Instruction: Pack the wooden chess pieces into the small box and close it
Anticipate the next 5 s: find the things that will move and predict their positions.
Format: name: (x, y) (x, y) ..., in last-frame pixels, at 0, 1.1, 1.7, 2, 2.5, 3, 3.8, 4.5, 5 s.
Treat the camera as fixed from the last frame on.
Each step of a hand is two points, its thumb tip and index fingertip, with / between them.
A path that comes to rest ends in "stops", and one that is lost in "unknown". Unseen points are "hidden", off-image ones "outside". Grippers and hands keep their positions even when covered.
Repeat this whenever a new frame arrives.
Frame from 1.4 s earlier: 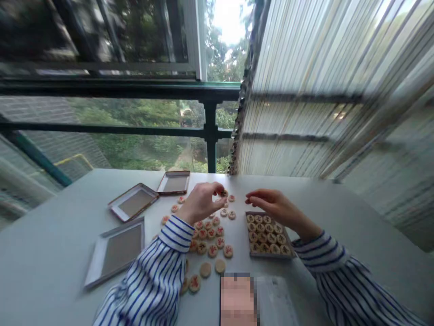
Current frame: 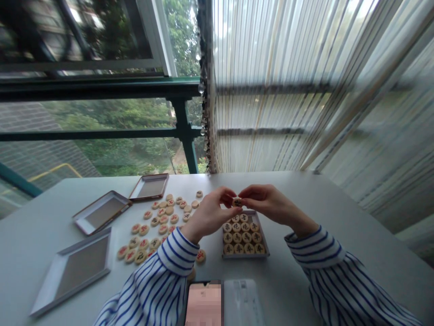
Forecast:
wooden chess piece with black character: (237, 201) (236, 200) (236, 202) (236, 202) (237, 204) (243, 203) (252, 211) (253, 215) (252, 216)
left hand: (241, 209)/(238, 198) (236, 201)/(238, 198) (237, 200)/(239, 198) (237, 200)/(237, 196) (237, 202)/(237, 198) (227, 203)/(228, 198) (225, 212)/(226, 217) stops
right hand: (240, 201)/(237, 200) (239, 206)/(237, 201) (240, 203)/(237, 203) (240, 208)/(235, 202) (240, 211)/(237, 206) (247, 207)/(244, 204) (253, 215)/(254, 213) (254, 218)/(254, 216) (255, 218)/(254, 216)

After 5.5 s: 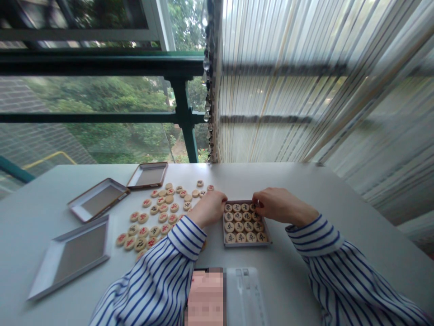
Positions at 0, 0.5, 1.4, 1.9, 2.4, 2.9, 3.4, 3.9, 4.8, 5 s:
right hand: (258, 208)/(255, 206) (259, 208)/(255, 206) (259, 207)/(255, 207) (262, 209)/(256, 208) (262, 217)/(256, 212) (261, 218)/(256, 215) (260, 218)/(257, 215) (263, 224)/(260, 223) stops

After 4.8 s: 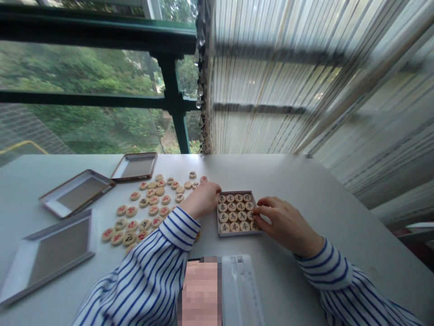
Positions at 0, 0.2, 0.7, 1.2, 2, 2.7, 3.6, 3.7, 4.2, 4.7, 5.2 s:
left hand: (219, 195)/(222, 199) (218, 194)/(221, 199) (219, 194)/(222, 198) (218, 194)/(222, 197) (226, 190)/(230, 187) unknown
right hand: (257, 216)/(253, 215) (257, 216)/(253, 215) (256, 216)/(254, 215) (258, 211)/(252, 205) (259, 208)/(252, 201) (257, 211)/(250, 201) (257, 210)/(250, 200) (257, 210)/(250, 200) (261, 209)/(253, 199) (259, 233)/(249, 210) (257, 231)/(248, 212)

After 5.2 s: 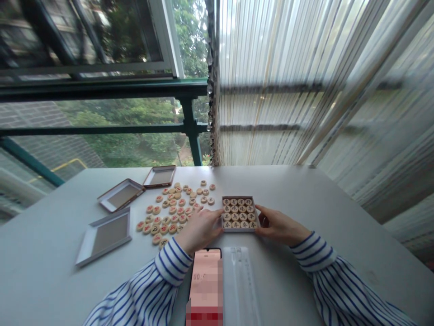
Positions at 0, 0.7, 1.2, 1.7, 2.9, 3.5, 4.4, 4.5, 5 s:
wooden chess piece with red character: hidden (203, 230) (203, 230) (202, 230) (212, 218) (236, 213) (237, 217) stops
left hand: (223, 229)/(227, 212) (182, 211)/(185, 206) (188, 221)/(194, 214) (189, 222)/(195, 216) (203, 220)/(208, 213) (237, 214)/(240, 213) (237, 220)/(238, 213) stops
right hand: (256, 229)/(249, 214) (256, 228)/(250, 206) (233, 220)/(231, 215) (202, 230)/(206, 228) (214, 220)/(215, 218) (238, 221)/(237, 216) (240, 224)/(238, 215) (240, 225)/(238, 217) (239, 227)/(237, 219)

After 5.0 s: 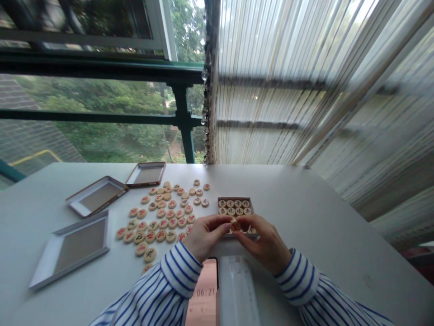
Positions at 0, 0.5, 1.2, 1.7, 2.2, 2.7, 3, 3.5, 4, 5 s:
wooden chess piece with red character: (235, 225) (234, 224) (233, 225) (234, 225) (242, 220) (252, 222) (253, 226) stops
left hand: (232, 226)/(234, 219) (232, 226)/(234, 220) (231, 225)/(234, 219) (231, 224)/(232, 221) (221, 222)/(223, 218) (221, 225)/(222, 217) stops
right hand: (238, 233)/(236, 225) (237, 233)/(235, 224) (237, 234)/(232, 221) (237, 235)/(234, 222) (245, 228)/(242, 217) (256, 225)/(252, 219) (255, 229)/(252, 223) stops

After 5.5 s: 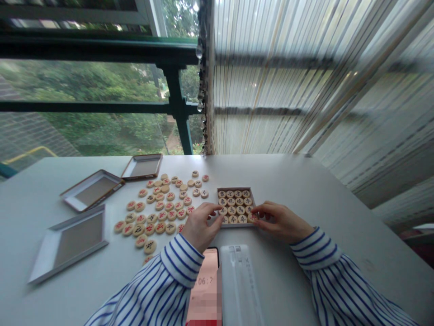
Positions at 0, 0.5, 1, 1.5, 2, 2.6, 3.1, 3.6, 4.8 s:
left hand: (222, 216)/(224, 209) (222, 216)/(223, 209) (222, 216)/(223, 209) (222, 215)/(223, 208) (217, 210)/(217, 203) (189, 196)/(188, 191) (182, 225)/(184, 218) (182, 226)/(185, 223) (183, 222)/(184, 215)
right hand: (255, 221)/(250, 215) (255, 221)/(251, 214) (256, 220)/(250, 216) (255, 221)/(250, 216) (256, 217)/(252, 208) (259, 208)/(255, 202) (240, 213)/(236, 207) (223, 223)/(218, 217) (229, 221)/(225, 217)

